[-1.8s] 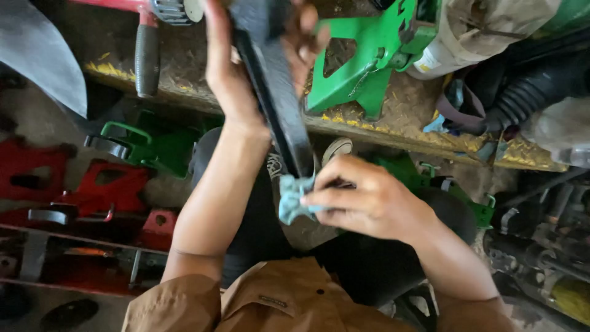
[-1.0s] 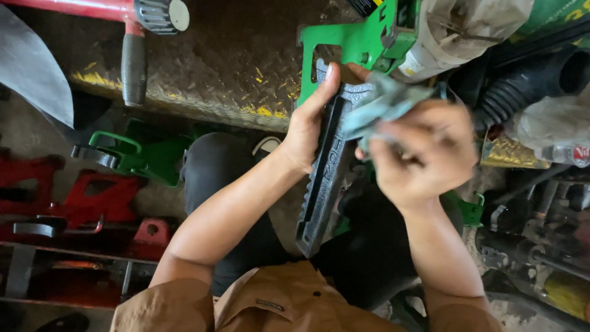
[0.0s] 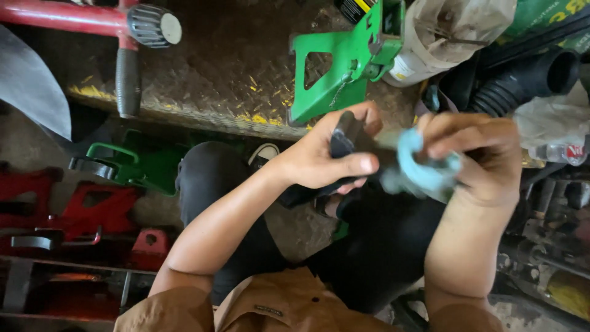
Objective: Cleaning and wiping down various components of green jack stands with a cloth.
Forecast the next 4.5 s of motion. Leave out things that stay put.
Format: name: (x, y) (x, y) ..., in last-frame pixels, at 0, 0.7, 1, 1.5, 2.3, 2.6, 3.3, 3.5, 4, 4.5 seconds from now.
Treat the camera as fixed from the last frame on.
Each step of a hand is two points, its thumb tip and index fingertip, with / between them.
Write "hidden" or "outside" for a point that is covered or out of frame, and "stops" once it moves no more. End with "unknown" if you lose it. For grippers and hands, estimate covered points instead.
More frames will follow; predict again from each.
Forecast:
dark gray jack stand ratchet bar: (345, 148) (335, 173) (325, 152) (318, 133) (287, 103) (286, 98) (268, 99) (275, 101) (266, 99) (269, 97)
light blue cloth: (422, 168) (388, 150) (387, 131) (336, 152) (320, 122) (319, 126) (400, 146) (402, 150) (396, 159) (396, 156)
left hand: (373, 172)/(367, 148) (377, 203)/(345, 137) (338, 202)/(320, 124) (271, 162)/(312, 106) (210, 110)/(283, 86) (214, 86)/(282, 75) (141, 63)/(209, 44) (152, 61)/(200, 43) (128, 59)/(210, 42) (143, 63)/(209, 45)
right hand: (469, 177)/(439, 169) (383, 170)/(383, 159) (363, 156)/(373, 149) (324, 173)/(332, 172) (313, 147)/(310, 137) (315, 156)/(312, 145) (397, 176)/(401, 165) (400, 176)/(414, 157) (371, 176)/(381, 175) (345, 186)/(386, 176)

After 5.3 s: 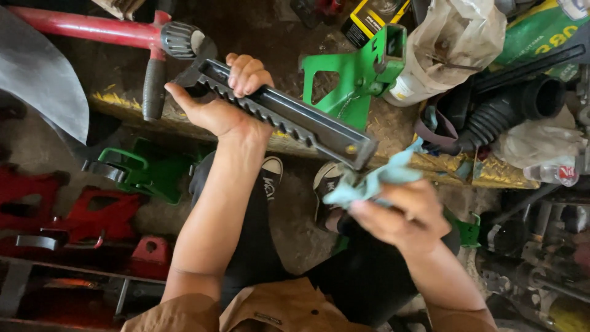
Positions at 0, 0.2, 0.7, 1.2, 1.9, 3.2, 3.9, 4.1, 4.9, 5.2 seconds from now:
dark gray jack stand ratchet bar: (277, 109) (294, 113) (315, 118) (297, 118) (319, 129) (314, 126) (323, 126) (327, 129) stops
light blue cloth: (376, 181) (394, 155) (404, 182) (359, 196) (349, 167) (362, 159) (361, 152) (346, 154) (360, 138) (350, 145)
left hand: (160, 80)/(224, 64) (173, 80)/(241, 71) (256, 79)/(311, 94) (252, 74)/(278, 77) (283, 69)/(319, 87) (277, 64)/(317, 84) (294, 68)/(331, 93) (302, 77)/(337, 77) (291, 77)/(318, 56) (299, 71)/(339, 71)
right hand: (341, 203)/(349, 202) (365, 177)/(382, 173) (410, 222)/(396, 193) (359, 216)/(355, 186) (359, 187)/(364, 173) (352, 168)/(348, 158) (346, 158)/(362, 147) (344, 167)/(336, 155) (362, 142)/(368, 136) (345, 153)/(345, 149)

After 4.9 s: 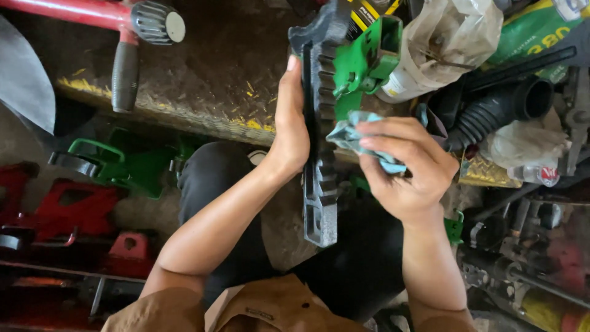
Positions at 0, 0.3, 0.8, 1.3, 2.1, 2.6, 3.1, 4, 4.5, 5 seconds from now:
dark gray jack stand ratchet bar: (320, 124) (324, 127) (334, 149) (329, 145) (340, 155) (339, 151) (341, 155) (344, 156) (359, 132) (376, 147)
light blue cloth: (360, 138) (348, 145) (346, 136) (372, 134) (365, 131) (401, 131) (391, 128) (398, 120) (397, 128) (426, 125)
left hand: (287, 68)/(316, 47) (295, 62)/(338, 64) (315, 75)/(350, 70) (305, 66)/(364, 88) (327, 80)/(373, 79) (326, 80)/(373, 98) (339, 86)/(383, 111) (347, 92)/(387, 120) (384, 123)/(373, 101) (380, 115)/(379, 124)
right hand: (360, 142)/(368, 137) (342, 153)/(342, 150) (346, 140)/(357, 143) (362, 140)/(372, 144) (370, 129)/(367, 129) (410, 125)/(428, 130) (393, 128)/(398, 134) (397, 121)/(397, 120) (395, 124)/(393, 132) (428, 117)/(425, 125)

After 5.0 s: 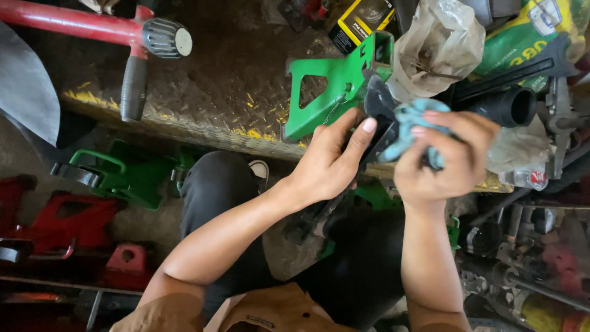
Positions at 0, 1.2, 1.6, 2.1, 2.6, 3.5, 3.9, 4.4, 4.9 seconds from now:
dark gray jack stand ratchet bar: (369, 152) (368, 171) (373, 182) (364, 205) (330, 136) (315, 141) (318, 134) (322, 133) (324, 135)
light blue cloth: (415, 131) (432, 147) (482, 113) (402, 170) (419, 136) (351, 210) (329, 226) (408, 181) (387, 139)
left hand: (371, 122)/(371, 131) (372, 138)/(383, 158) (382, 156)/(376, 179) (375, 179)/(365, 211) (321, 99)/(363, 134) (283, 88)/(308, 94) (267, 86)/(296, 87) (268, 90)/(299, 92) (283, 84)/(306, 96)
right hand: (416, 123)/(414, 131) (458, 161)/(427, 131) (536, 125)/(485, 120) (420, 169)/(406, 151) (447, 138)/(446, 111) (308, 228)/(321, 230) (312, 236)/(309, 239) (423, 164)/(400, 151) (407, 129)/(418, 126)

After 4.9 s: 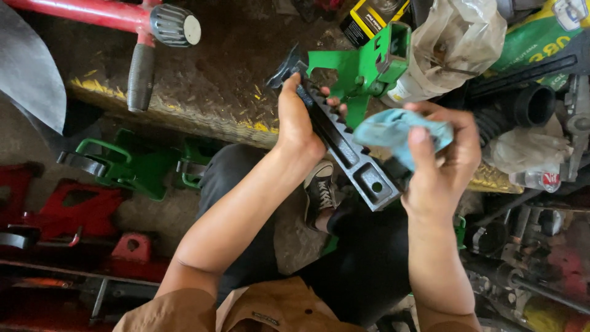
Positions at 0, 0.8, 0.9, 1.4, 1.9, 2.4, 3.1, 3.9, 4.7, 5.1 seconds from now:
dark gray jack stand ratchet bar: (334, 129) (342, 129) (342, 126) (332, 124) (342, 151) (363, 159) (345, 156) (347, 166) (343, 151) (325, 135)
light blue cloth: (401, 133) (373, 170) (377, 166) (384, 218) (389, 202) (403, 194) (378, 133) (382, 150) (361, 168) (345, 199)
left hand: (293, 76)/(317, 89) (320, 91)/(332, 104) (317, 88)/(330, 101) (297, 94)/(311, 75) (332, 105)/(356, 108) (363, 152)/(359, 107) (354, 169)/(339, 116) (370, 186)/(353, 124) (357, 163)/(340, 107) (326, 125)/(314, 89)
right hand: (422, 122)/(433, 119) (388, 181)/(385, 168) (399, 175)/(392, 167) (428, 240)/(406, 228) (404, 159)/(391, 164) (426, 194)/(405, 148) (377, 165)/(383, 126) (373, 156)/(390, 134) (356, 174)/(364, 151) (339, 199)/(342, 187)

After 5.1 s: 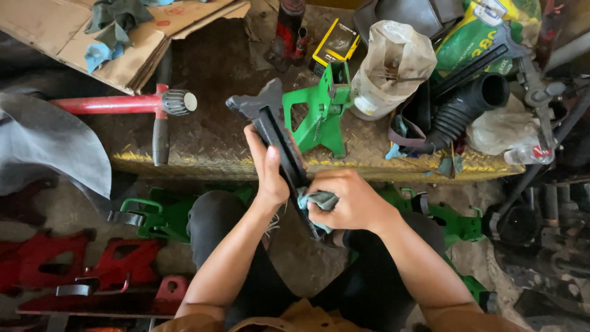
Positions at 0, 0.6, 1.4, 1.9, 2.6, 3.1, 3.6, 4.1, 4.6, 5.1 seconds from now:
dark gray jack stand ratchet bar: (284, 157) (288, 161) (289, 165) (310, 180) (271, 170) (301, 164) (287, 169) (272, 164) (265, 169) (268, 173)
light blue cloth: (317, 205) (322, 212) (315, 210) (315, 156) (319, 204) (309, 216) (303, 219) (285, 243) (314, 228) (290, 259)
left hand: (277, 148)/(271, 126) (269, 138)/(272, 129) (280, 145)/(282, 132) (303, 171)/(295, 136) (245, 130)/(275, 131) (266, 132)/(309, 132) (280, 154)/(302, 132) (257, 150)/(292, 130) (246, 150)/(279, 129) (252, 150)/(287, 129)
right hand: (312, 205)/(312, 195) (320, 218)/(312, 206) (310, 216)/(305, 205) (312, 162)/(312, 147) (319, 205)/(321, 195) (302, 229)/(303, 207) (305, 225)/(303, 207) (306, 251)/(283, 230) (323, 237)/(331, 219) (315, 275)/(282, 260)

